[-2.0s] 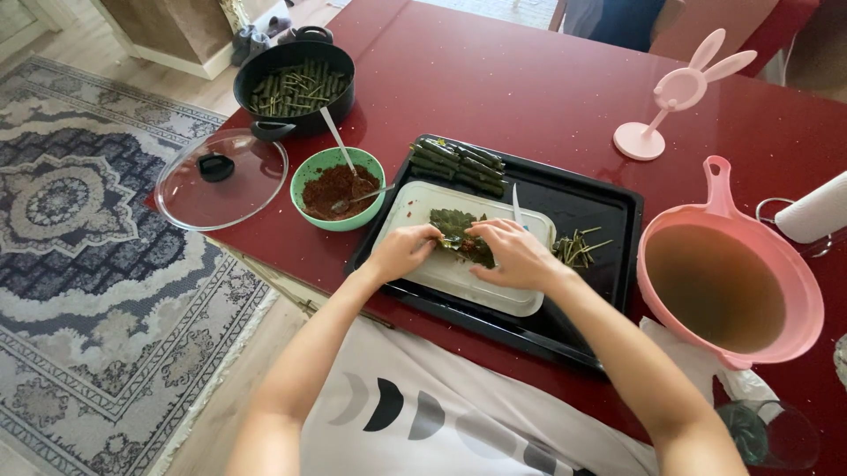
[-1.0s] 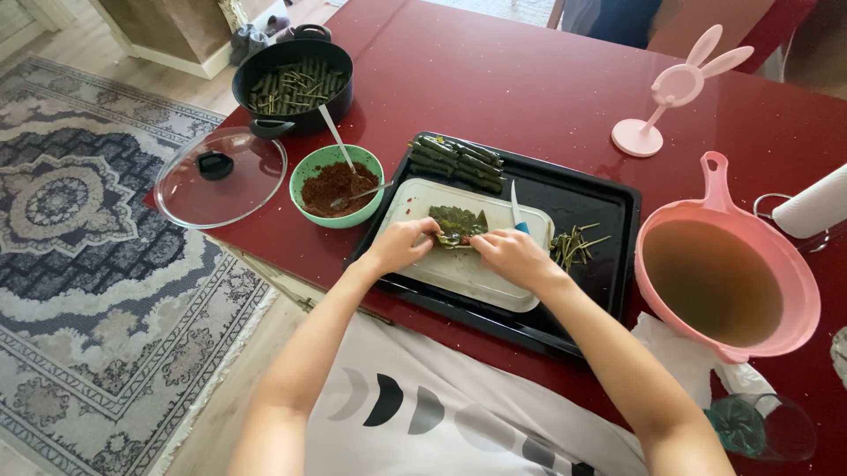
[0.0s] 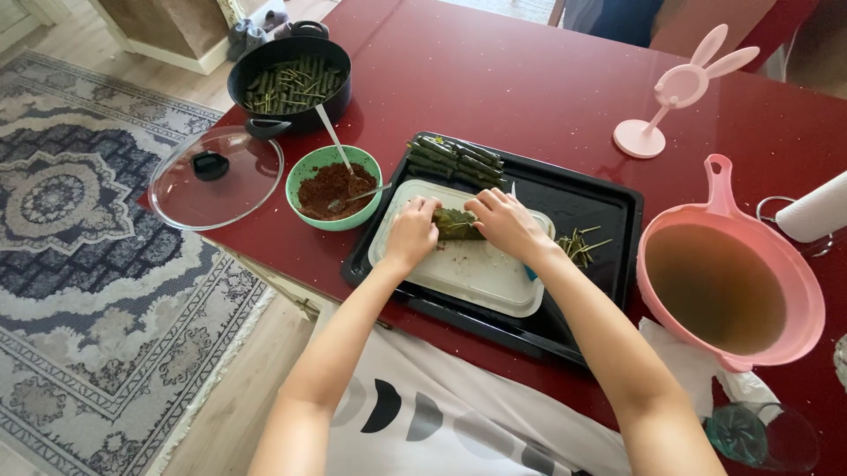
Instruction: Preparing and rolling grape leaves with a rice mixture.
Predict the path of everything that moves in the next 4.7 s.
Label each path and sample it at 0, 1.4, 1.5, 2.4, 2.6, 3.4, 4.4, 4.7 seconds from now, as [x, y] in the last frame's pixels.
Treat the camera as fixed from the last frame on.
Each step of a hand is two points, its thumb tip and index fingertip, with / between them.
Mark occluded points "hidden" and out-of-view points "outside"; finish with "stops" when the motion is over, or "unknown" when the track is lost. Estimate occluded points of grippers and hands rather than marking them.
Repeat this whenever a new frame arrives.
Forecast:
left hand: [432, 223]/[438, 206] [449, 241]/[447, 239] [449, 239]/[446, 238] [448, 225]/[438, 217] [445, 229]/[438, 229] [438, 227]/[432, 224] [438, 241]/[443, 220] [447, 246]/[443, 210]
right hand: [475, 225]/[467, 209] [461, 244]/[464, 234] [461, 239]/[464, 232] [476, 241]/[468, 232] [473, 249]/[465, 230] [477, 236]/[462, 223] [462, 252]/[455, 226] [462, 249]/[456, 219]

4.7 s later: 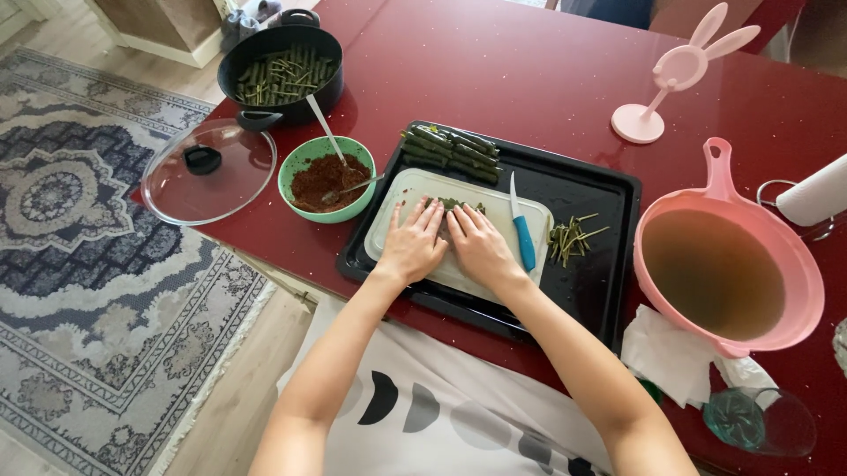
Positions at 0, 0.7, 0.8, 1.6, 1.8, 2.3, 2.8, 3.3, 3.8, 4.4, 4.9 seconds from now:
stuffed grape leaf roll: [451, 206] [444, 204] [443, 201] [438, 189] [437, 185] [445, 159] [454, 137] hidden hidden hidden hidden
large green grape leaf: hidden hidden hidden hidden hidden hidden hidden hidden hidden [673, 284] [701, 265]
left hand: [444, 239]/[439, 202] [446, 213]/[440, 184] [445, 212]/[440, 183] [418, 205]/[433, 184] [422, 200]/[433, 178] [425, 179]/[429, 148] [422, 184]/[428, 161] [499, 183]/[500, 166] [643, 229]/[653, 213] [639, 269]/[642, 268] [672, 249]/[680, 242]
right hand: [459, 241]/[452, 212] [454, 218]/[452, 191] [456, 217]/[450, 190] [458, 205]/[444, 181] [456, 196]/[442, 178] [462, 164]/[456, 156] [467, 140]/[462, 132] [520, 146]/[522, 139] [681, 227]/[692, 189] [690, 307]/[671, 289] [735, 272]/[716, 257]

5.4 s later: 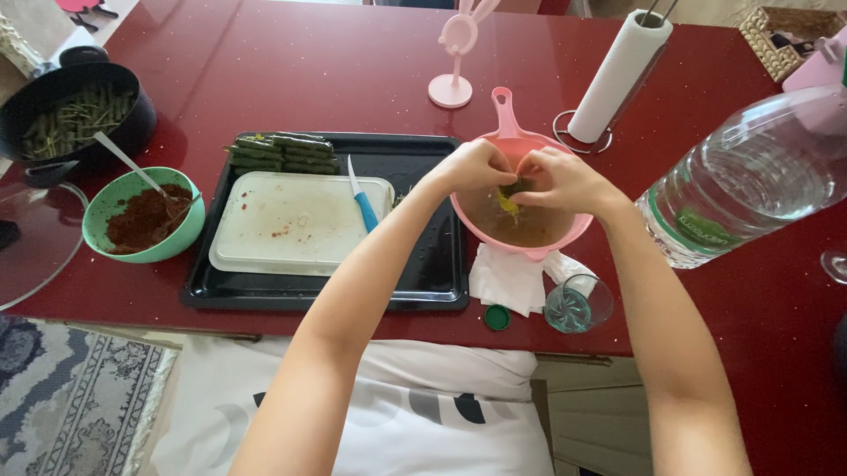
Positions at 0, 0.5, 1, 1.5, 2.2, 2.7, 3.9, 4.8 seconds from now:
large green grape leaf: [513, 194] [521, 190] [523, 174] [510, 174] [512, 173] [509, 177] [505, 182] [542, 163]
left hand: [509, 182]/[507, 176] [525, 162]/[512, 159] [516, 175]/[501, 162] [511, 166]/[517, 165] [504, 162]/[507, 164] [501, 156]/[506, 164] [498, 173]/[498, 163] [502, 199]/[496, 195]
right hand: [516, 204]/[520, 179] [520, 180]/[525, 162] [533, 157]/[535, 153] [526, 160]/[523, 162] [539, 157]/[538, 154] [513, 173]/[527, 155] [520, 178]/[526, 155] [560, 153]/[559, 126]

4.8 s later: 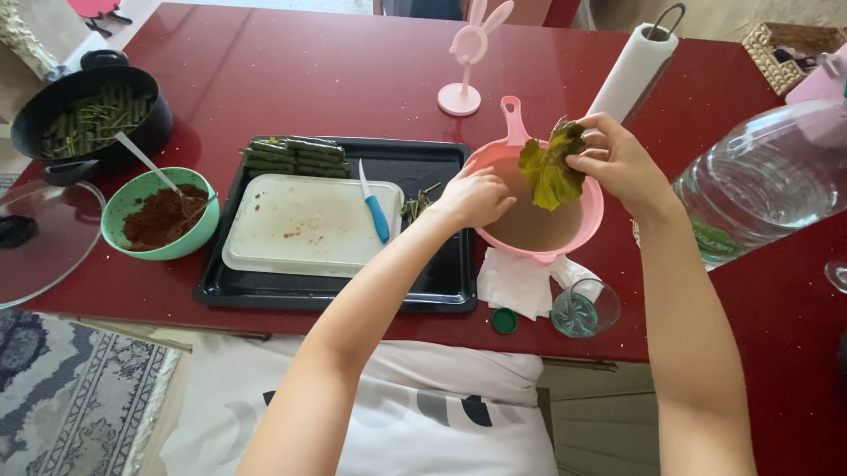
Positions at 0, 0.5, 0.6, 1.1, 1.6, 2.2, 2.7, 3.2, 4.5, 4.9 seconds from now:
large green grape leaf: [551, 167] [467, 175] [424, 184] [318, 238] [333, 226] [334, 225] [330, 225] stops
blue-handled knife: [371, 198] [371, 198] [371, 198] [371, 198] [360, 199] [353, 203] [325, 236] [316, 238] [316, 255] [296, 258]
left hand: [510, 202]/[503, 198] [461, 162]/[465, 160] [427, 166]/[430, 165] [325, 225]/[333, 220] [329, 209]/[330, 198] [325, 227]/[327, 216] stops
right hand: [569, 157]/[568, 131] [478, 174]/[476, 150] [443, 185]/[441, 164] [349, 242]/[347, 233] [369, 215]/[381, 205] [363, 220]/[367, 199] [339, 255]/[334, 232] [334, 261]/[329, 231] [358, 279]/[352, 252] [358, 268]/[358, 246]

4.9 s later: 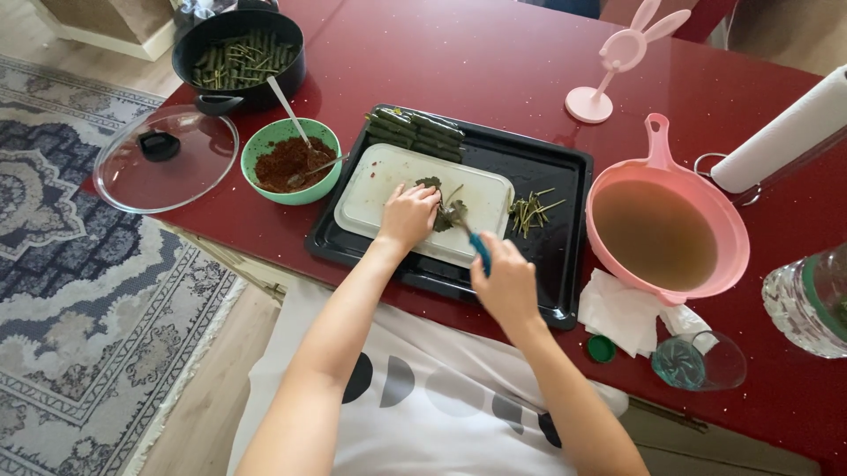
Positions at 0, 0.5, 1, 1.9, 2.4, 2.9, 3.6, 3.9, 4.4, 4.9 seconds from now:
large green grape leaf: [435, 204] [434, 202] [437, 202] [426, 211] [427, 188] [424, 194] [424, 207] [436, 208] stops
blue-handled knife: [472, 238] [479, 196] stops
small metal spoon: [318, 169] [318, 169] [318, 169] [318, 169] [318, 169] [318, 169] [318, 169] [318, 169] [288, 160] [279, 169]
small grape leaf scrap with stem: [458, 209] [458, 209] [464, 208] [530, 213] stops
left hand: [435, 206]/[438, 194] [435, 205]/[438, 193] [438, 204]/[441, 192] [432, 195]/[435, 186] [399, 179]/[414, 171] [394, 205]/[406, 200] [393, 229]/[399, 219] [311, 195]/[313, 177] [259, 188]/[245, 174] [257, 190]/[243, 176]
right hand: [478, 255]/[482, 232] [477, 210]/[490, 204] [464, 204]/[467, 204] [441, 212]/[451, 194] [444, 192]/[445, 182] [450, 204]/[443, 197] [446, 203]/[442, 192] [360, 173]/[371, 153] [299, 160]/[298, 157] [294, 168]/[291, 165]

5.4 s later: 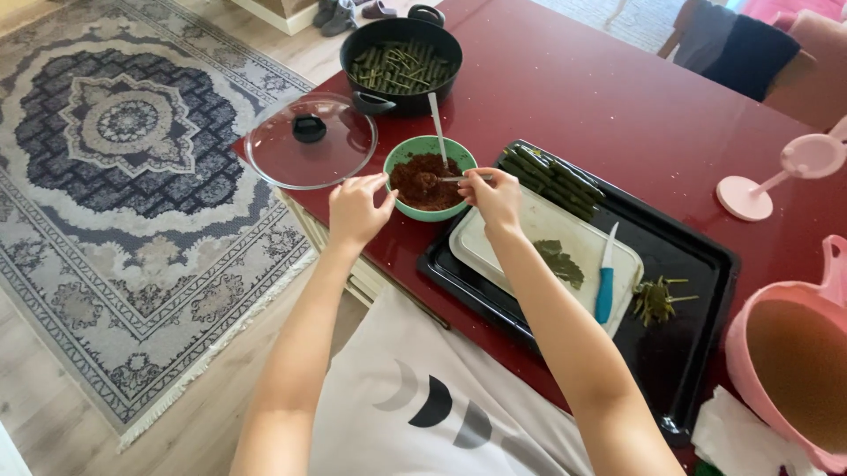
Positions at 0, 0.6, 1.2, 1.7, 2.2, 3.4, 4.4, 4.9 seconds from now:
small metal spoon: [447, 180] [582, 253] [591, 273] [586, 271] [588, 272] [595, 267] [583, 266] [585, 266]
left hand: [394, 193]/[386, 176] [515, 226]/[515, 216] [558, 257]/[555, 247] [548, 247]/[544, 242] [534, 251]/[536, 244] [523, 254]/[530, 245] stops
right hand: [472, 173]/[467, 172] [619, 254]/[609, 252] [623, 271]/[613, 271] [624, 270]/[613, 269] [627, 274]/[616, 272] [638, 271]/[627, 270] [627, 264]/[616, 263] [630, 264]/[620, 265]

